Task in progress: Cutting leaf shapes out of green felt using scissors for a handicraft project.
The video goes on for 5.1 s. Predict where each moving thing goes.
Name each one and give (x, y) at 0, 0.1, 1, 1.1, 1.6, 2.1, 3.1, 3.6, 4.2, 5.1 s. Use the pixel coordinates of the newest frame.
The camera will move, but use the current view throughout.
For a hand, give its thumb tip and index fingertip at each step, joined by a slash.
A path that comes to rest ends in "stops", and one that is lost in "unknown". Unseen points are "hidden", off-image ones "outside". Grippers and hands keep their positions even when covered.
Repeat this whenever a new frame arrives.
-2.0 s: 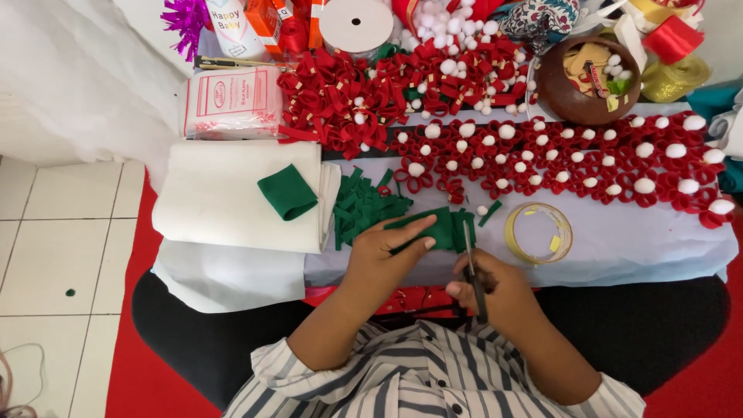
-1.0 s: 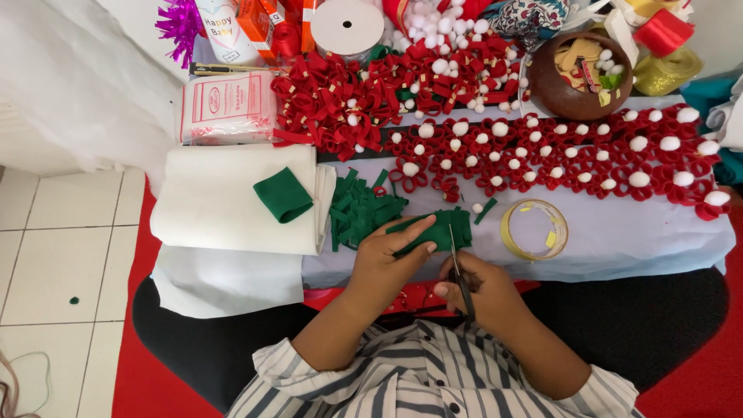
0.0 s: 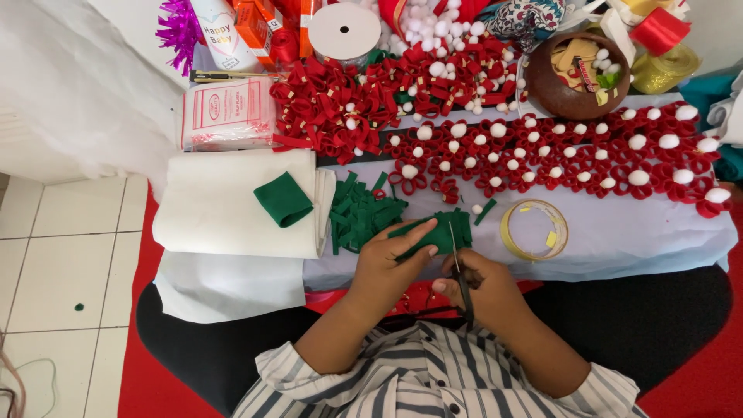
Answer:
left hand: (432, 248)/(433, 217) (434, 249)/(437, 219) (429, 238)/(424, 208) (430, 239)/(428, 210) (433, 241)/(432, 211) (433, 240)/(429, 207) (426, 240)/(431, 212) (424, 233)/(416, 200) (432, 236)/(420, 200) (430, 236)/(416, 198)
right hand: (436, 277)/(445, 276) (440, 272)/(449, 275) (431, 288)/(440, 280) (430, 288)/(439, 279) (431, 283)/(438, 279) (430, 283)/(439, 282) (439, 274)/(445, 273) (424, 289)/(438, 280) (428, 273)/(437, 279) (425, 275)/(435, 278)

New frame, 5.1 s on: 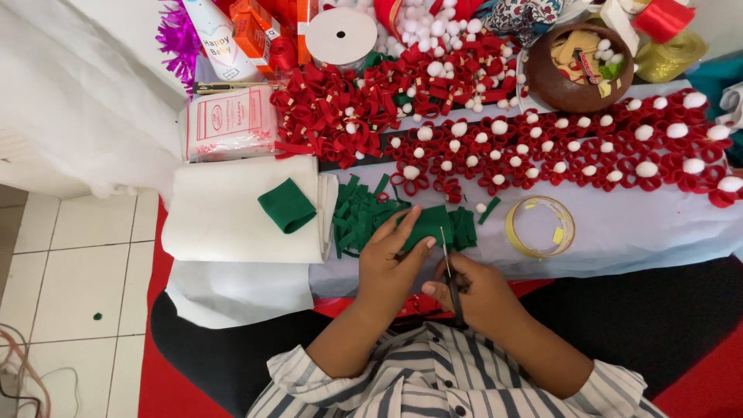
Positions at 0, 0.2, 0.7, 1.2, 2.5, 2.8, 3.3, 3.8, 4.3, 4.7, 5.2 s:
left hand: (430, 240)/(415, 203) (431, 242)/(415, 203) (431, 240)/(414, 202) (440, 247)/(428, 210) (436, 251)/(425, 213) (439, 251)/(425, 213) (437, 240)/(420, 204) (446, 249)/(433, 211) (451, 252)/(439, 215) (424, 242)/(427, 212) (428, 240)/(425, 208)

